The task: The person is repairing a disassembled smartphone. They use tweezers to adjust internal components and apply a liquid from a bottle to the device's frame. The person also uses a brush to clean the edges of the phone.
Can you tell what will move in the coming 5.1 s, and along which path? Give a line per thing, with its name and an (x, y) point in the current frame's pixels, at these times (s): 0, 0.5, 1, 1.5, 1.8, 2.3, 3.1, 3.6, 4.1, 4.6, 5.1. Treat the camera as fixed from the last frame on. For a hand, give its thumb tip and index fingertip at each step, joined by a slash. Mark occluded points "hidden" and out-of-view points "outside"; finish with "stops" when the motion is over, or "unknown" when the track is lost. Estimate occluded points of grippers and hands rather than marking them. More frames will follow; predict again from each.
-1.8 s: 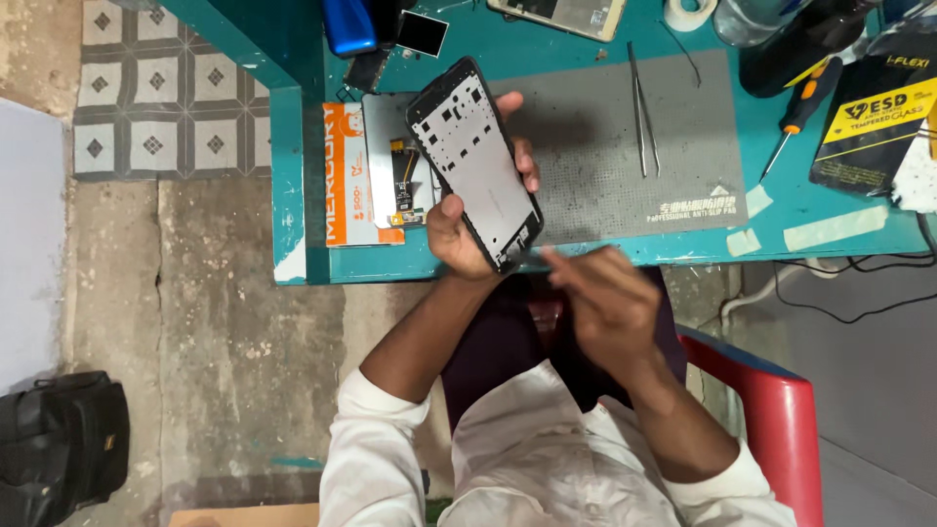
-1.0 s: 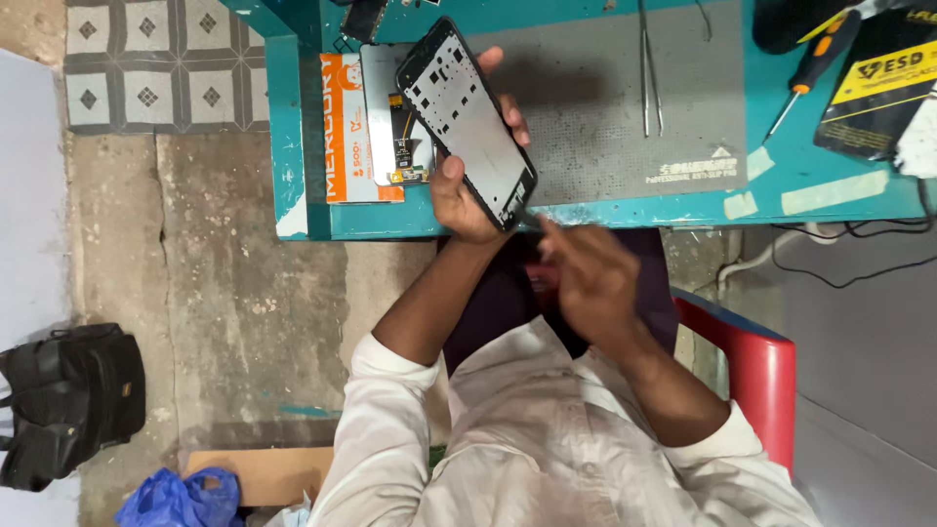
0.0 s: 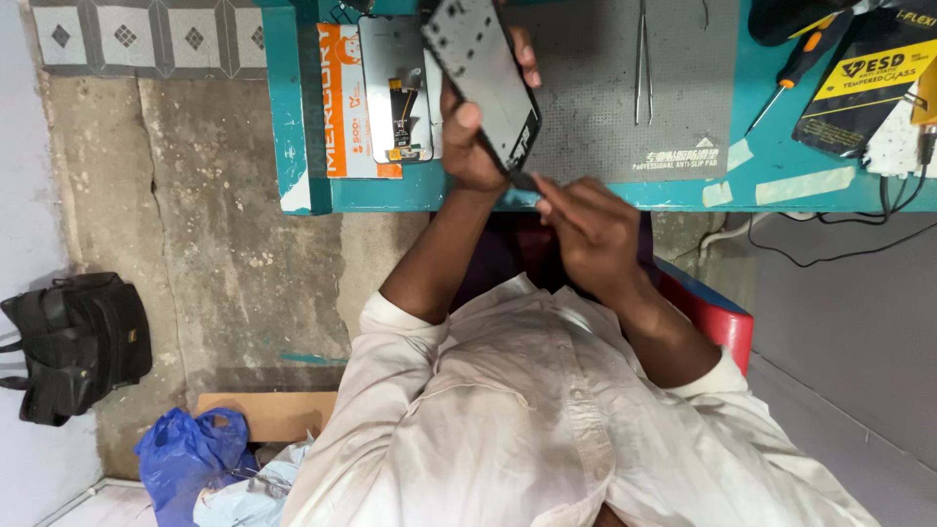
black smartphone frame: (482, 73) (482, 86) (458, 79) (491, 90) (496, 112) (504, 104) (507, 91) (511, 85) stops
green and black toothbrush: (550, 199) (568, 173) (558, 192) (710, 90) (754, 96) stops
metal tweezers: (643, 59) (643, 59) (643, 59) (643, 59) (643, 59) (694, 10) (698, 3) outside (685, 36) (616, 34) (601, 35)
left hand: (474, 110)/(491, 17) (471, 120)/(494, 47) (459, 115)/(466, 42) (518, 133)/(454, 35) (531, 159)/(433, 68) (532, 155)/(479, 66) (533, 140)/(493, 54) (531, 142)/(499, 41) (536, 143)/(510, 49) (532, 145)/(505, 53) (531, 146)/(501, 51)
right hand: (548, 201)/(539, 172) (554, 183)/(547, 154) (556, 200)/(548, 179) (677, 97)/(716, 52) (629, 90)/(658, 64) (670, 79)/(675, 74) (636, 82)/(653, 60) (668, 104)/(670, 69) (598, 102)/(603, 89) (552, 72)/(558, 74) (537, 72)/(544, 78)

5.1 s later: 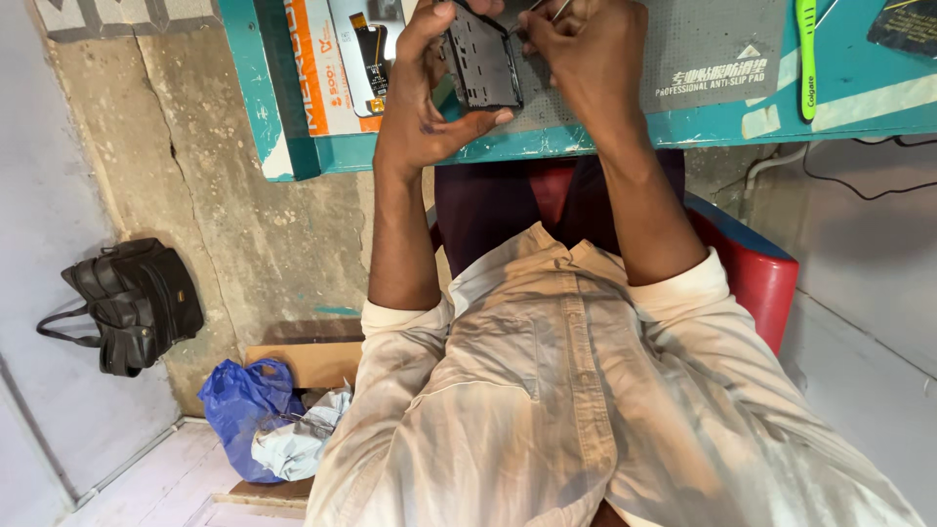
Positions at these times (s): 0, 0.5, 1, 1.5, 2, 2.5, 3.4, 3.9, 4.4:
black smartphone frame: (485, 57) (479, 63) (481, 61) (483, 64) (478, 79) (477, 83) (485, 58) (527, 46) (518, 44)
metal tweezers: (553, 9) (553, 11) (552, 11) (561, 9) outside (592, 8) (629, 27) (587, 130) (589, 126)
left hand: (518, 117)/(451, 16) (519, 116)/(445, 25) (519, 120)/(447, 18) (518, 125)/(452, 27) (513, 141)/(452, 40) (514, 143)/(448, 41) (525, 135)/(471, 3) (547, 137)/outside (504, 356)/(436, 327)
right hand: (526, 12)/(536, 18) (522, 11)/(537, 19) (523, 14)/(534, 25) (524, 29)/(544, 5) (523, 43)/(537, 13) (530, 66)/(549, 40) (547, 82)/(560, 62) (527, 114)/(535, 109) (526, 112)/(537, 108)

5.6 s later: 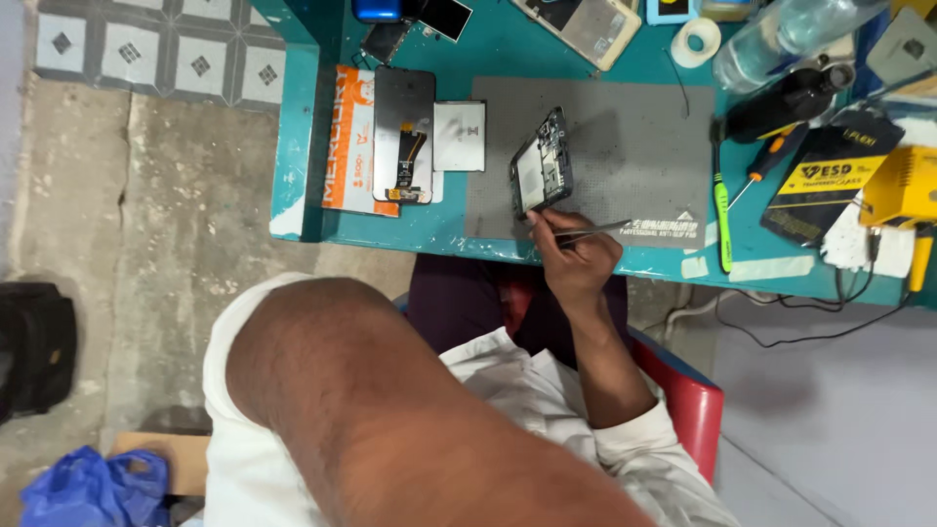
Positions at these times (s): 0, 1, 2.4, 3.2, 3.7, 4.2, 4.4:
black smartphone frame: (540, 164) (528, 165) (512, 153) (518, 149) (518, 151) (502, 143) (488, 148)
metal tweezers: (591, 230) (573, 223) (589, 121) (581, 121) (590, 137) (589, 132) (621, 135)
left hand: (584, 426)/(568, 367) (566, 258)/(553, 152) (523, 207)/(519, 111) (524, 204)/(526, 108) (526, 205)/(527, 108) (514, 194)/(493, 103) (508, 207)/(456, 118)
right hand: (534, 216)/(544, 213) (516, 225)/(544, 219) (542, 139)/(554, 128) (542, 136)/(551, 127) (542, 155)/(551, 144) (542, 153)/(551, 142) (571, 150)/(577, 143)

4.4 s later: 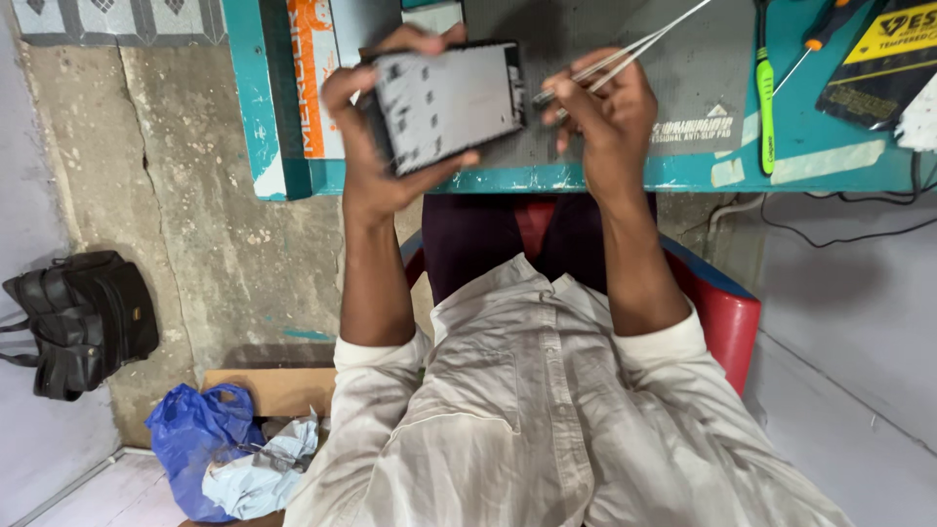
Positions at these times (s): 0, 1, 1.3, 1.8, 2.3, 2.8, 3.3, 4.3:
black smartphone frame: (445, 105) (416, 289) (416, 290) (414, 303) (410, 301) (409, 295) (366, 253) (467, 100)
metal tweezers: (625, 54) (700, 128) (698, 131) (686, 131) (681, 133) (677, 133) (685, 128) (684, 80)
left hand: (484, 170)/(390, 79) (338, 392)/(242, 369) (240, 354)/(285, 303) (233, 378)/(307, 333) (239, 368)/(329, 306) (239, 381)/(335, 292) (179, 321)/(309, 226) (499, 157)/(438, 61)
right hand: (564, 82)/(572, 72) (607, 209)/(598, 213) (611, 210)/(600, 213) (612, 207)/(599, 215) (607, 203)/(594, 208) (610, 202)/(592, 211) (628, 168)/(603, 156) (606, 84)/(631, 85)

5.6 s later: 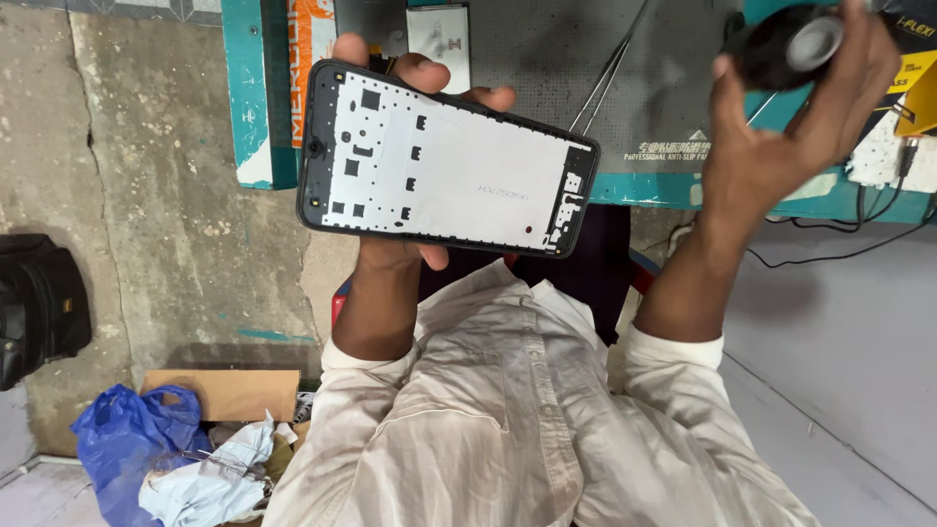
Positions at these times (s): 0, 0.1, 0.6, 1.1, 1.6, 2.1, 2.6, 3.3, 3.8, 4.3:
black smartphone frame: (447, 161) (449, 167) (456, 190) (455, 191) (455, 189) (448, 184) (445, 184) (443, 185) (444, 181) (436, 173)
dark bottle with white label: (783, 48) (757, 83) (723, 113) (725, 112) (724, 109) (722, 115) (719, 122) (712, 131) (702, 140) (691, 158)
left hand: (385, 234)/(361, 41) (368, 218)/(369, 42) (448, 300)/(365, 79) (440, 302)/(365, 75) (450, 303)/(364, 76) (455, 295)/(351, 70) (448, 296)/(348, 66) (435, 290)/(350, 64) (377, 239)/(349, 53) (439, 282)/(336, 58)
right hand: (720, 69)/(839, 10) (697, 88)/(811, 30) (654, 118)/(713, 83) (674, 116)/(693, 92) (691, 113)/(688, 87) (687, 122)/(684, 101) (687, 125)/(681, 109) (677, 130)/(670, 117) (682, 147)/(660, 130) (672, 157)/(647, 149)

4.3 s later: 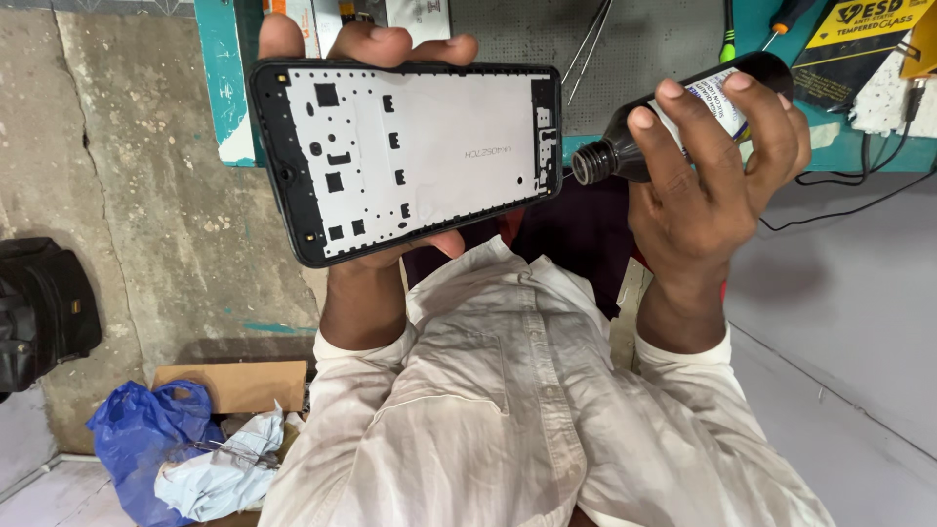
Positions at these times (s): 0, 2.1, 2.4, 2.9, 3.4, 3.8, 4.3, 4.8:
black smartphone frame: (407, 155) (475, 38) (483, 36) (481, 46) stops
metal tweezers: (589, 44) (589, 44) (589, 44) (640, 38) (596, 23) (556, 18) (524, 13) (526, 17)
dark bottle with white label: (684, 123) outside hidden hidden hidden hidden hidden hidden
left hand: (420, 271)/(285, 34) (516, 111)/outside (509, 108)/(471, 3) (500, 119)/(460, 9) (497, 118)/(453, 6) stops
right hand: (664, 124)/(636, 116) outside (571, 29)/(618, 48) (623, 45)/(642, 29) (583, 34)/outside (546, 12)/(550, 11) (515, 8)/(521, 12) (512, 16)/(518, 14)

